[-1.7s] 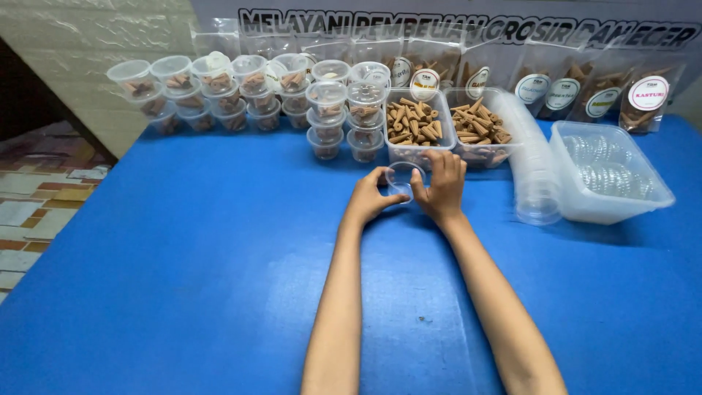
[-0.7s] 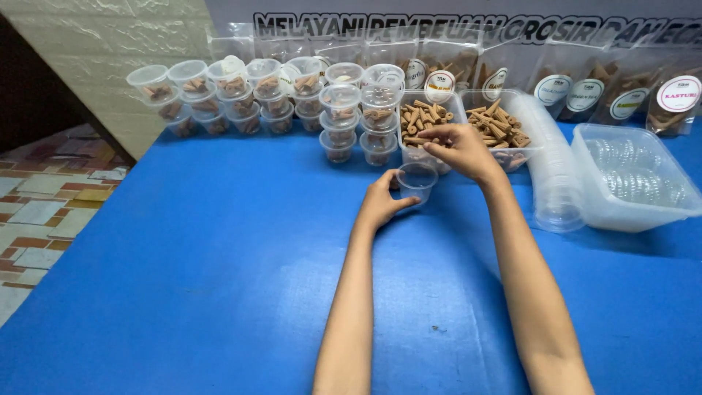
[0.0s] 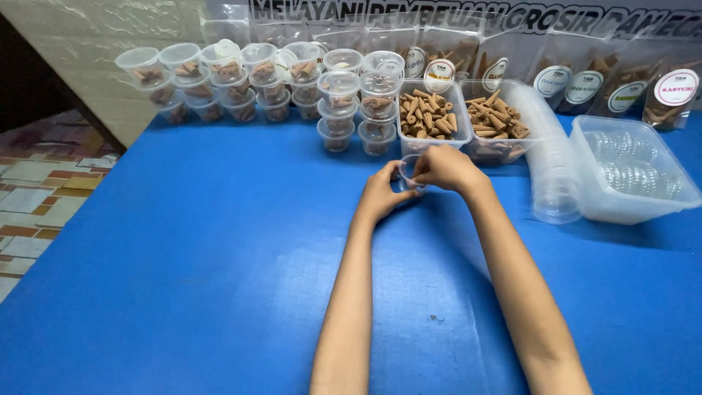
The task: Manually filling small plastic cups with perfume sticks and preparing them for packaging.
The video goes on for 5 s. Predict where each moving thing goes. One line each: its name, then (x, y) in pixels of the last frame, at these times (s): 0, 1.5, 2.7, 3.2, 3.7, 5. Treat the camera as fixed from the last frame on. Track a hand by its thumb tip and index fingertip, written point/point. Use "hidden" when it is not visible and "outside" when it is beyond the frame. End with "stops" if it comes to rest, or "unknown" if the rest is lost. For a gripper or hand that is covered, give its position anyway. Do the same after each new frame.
right hand: (415, 180)/(414, 176) (414, 129)/(418, 103) (408, 144)/(414, 149) (401, 131)/(414, 149) (410, 130)/(430, 156) (413, 170)/(419, 174)

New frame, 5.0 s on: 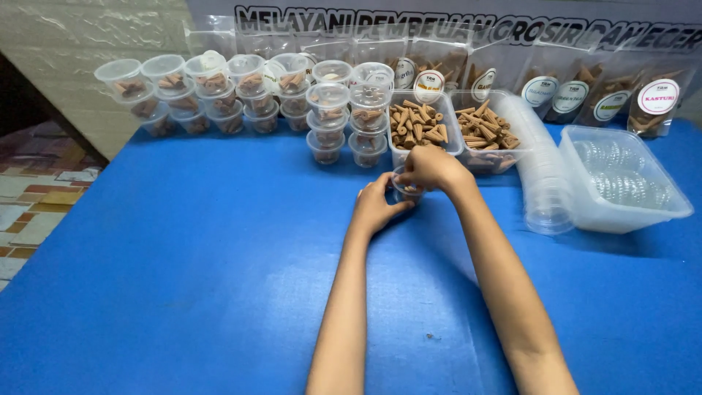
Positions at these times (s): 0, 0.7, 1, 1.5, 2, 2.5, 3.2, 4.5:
small clear plastic cup: (407, 185) (409, 186) (410, 186) (411, 186) (408, 189) (442, 187) (485, 191) (485, 193)
left hand: (415, 205)/(399, 177) (414, 204)/(400, 175) (413, 205)/(399, 175) (415, 204)/(400, 176) (416, 204)/(399, 176) (447, 205)/(435, 180) (476, 211)/(464, 179) (474, 213)/(463, 180)
right hand: (403, 179)/(409, 184) (398, 140)/(414, 160) (397, 140)/(416, 162) (417, 154)/(415, 143) (409, 180)/(413, 180) (445, 186)/(444, 184) (583, 152)/(582, 139) (626, 117)/(624, 112)

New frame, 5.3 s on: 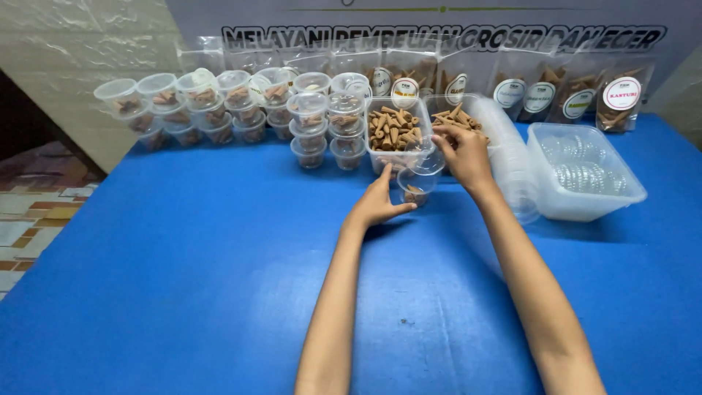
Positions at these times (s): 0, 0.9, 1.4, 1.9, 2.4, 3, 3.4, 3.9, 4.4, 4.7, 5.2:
left hand: (417, 207)/(393, 162) (417, 151)/(417, 143) (410, 146)/(412, 139) (411, 139)/(415, 135) (413, 140)/(413, 137) (425, 147)/(427, 136) (426, 149)/(427, 138) (418, 149)/(423, 133) (415, 141)/(420, 130) (421, 146)/(428, 138) (400, 159)/(405, 152)
right hand: (435, 135)/(431, 129) (423, 150)/(421, 150) (429, 146)/(427, 151) (442, 137)/(444, 143) (439, 140)/(441, 148) (435, 141)/(442, 154) (435, 142)/(441, 156) (437, 143)/(438, 155) (438, 141)/(438, 153) (434, 147)/(430, 154) (435, 156)/(427, 151)

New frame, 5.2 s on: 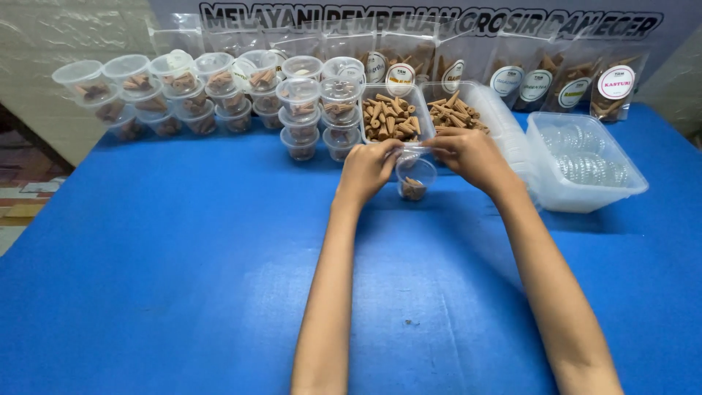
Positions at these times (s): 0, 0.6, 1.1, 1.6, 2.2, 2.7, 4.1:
small clear plastic cup: (415, 181) (415, 181) (417, 183) (418, 183) (418, 183) (418, 183) (284, 183)
clear round plastic lid: (414, 148) (417, 169) (415, 172) (416, 172) (417, 171) (416, 170) (286, 172)
left hand: (397, 153)/(403, 145) (393, 169)/(398, 165) (407, 178)/(395, 178) (406, 183)/(409, 170) (413, 176)/(416, 166) (418, 178)/(421, 164) (273, 178)/(265, 156)
right hand: (435, 150)/(426, 145) (439, 168)/(423, 164) (430, 182)/(427, 171) (429, 185)/(427, 172) (428, 179)/(422, 173) (428, 181)/(423, 171) (315, 188)/(299, 169)

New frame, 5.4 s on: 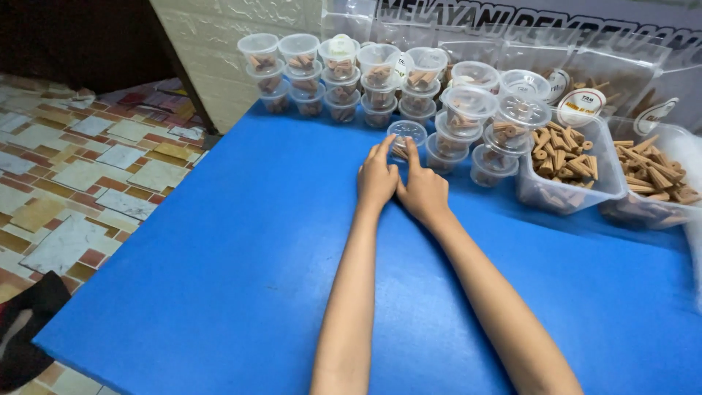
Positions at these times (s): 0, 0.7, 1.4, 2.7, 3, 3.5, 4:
small clear plastic cup: hidden hidden hidden (695, 265) (567, 238) (531, 211) (527, 213)
left hand: (391, 166)/(396, 134) (420, 194)/(418, 182) (508, 219)/(507, 205) (533, 238)/(525, 212) (532, 256)/(529, 197) (513, 226)/(517, 197) (521, 235)/(517, 199)
right hand: (395, 172)/(409, 139) (427, 201)/(420, 180) (517, 228)/(516, 206) (655, 255)/outside (534, 241)/(576, 214) (514, 219)/(558, 200) (556, 187)/(589, 170)

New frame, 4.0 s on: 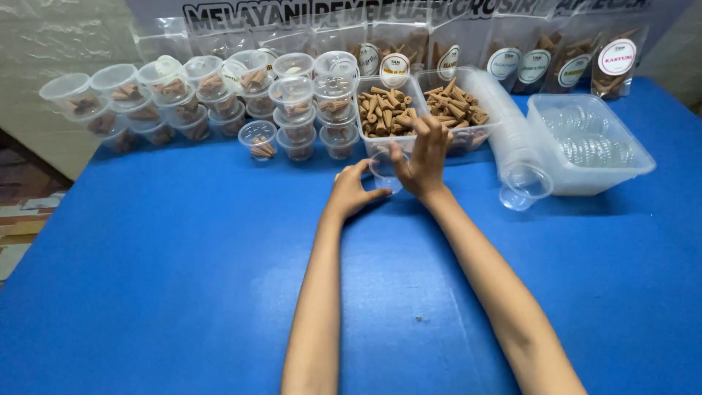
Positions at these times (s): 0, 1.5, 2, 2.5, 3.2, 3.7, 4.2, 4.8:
brown incense cone: hidden hidden (385, 130) (385, 157) (388, 170) (388, 170) (388, 170) hidden
right hand: (388, 144)/(406, 123) (376, 133)/(377, 111) (392, 134)/(379, 131) (390, 161)/(387, 154) (353, 117)/(365, 130) (366, 129)/(368, 121) (370, 129)/(366, 120) (390, 175)/(387, 169)

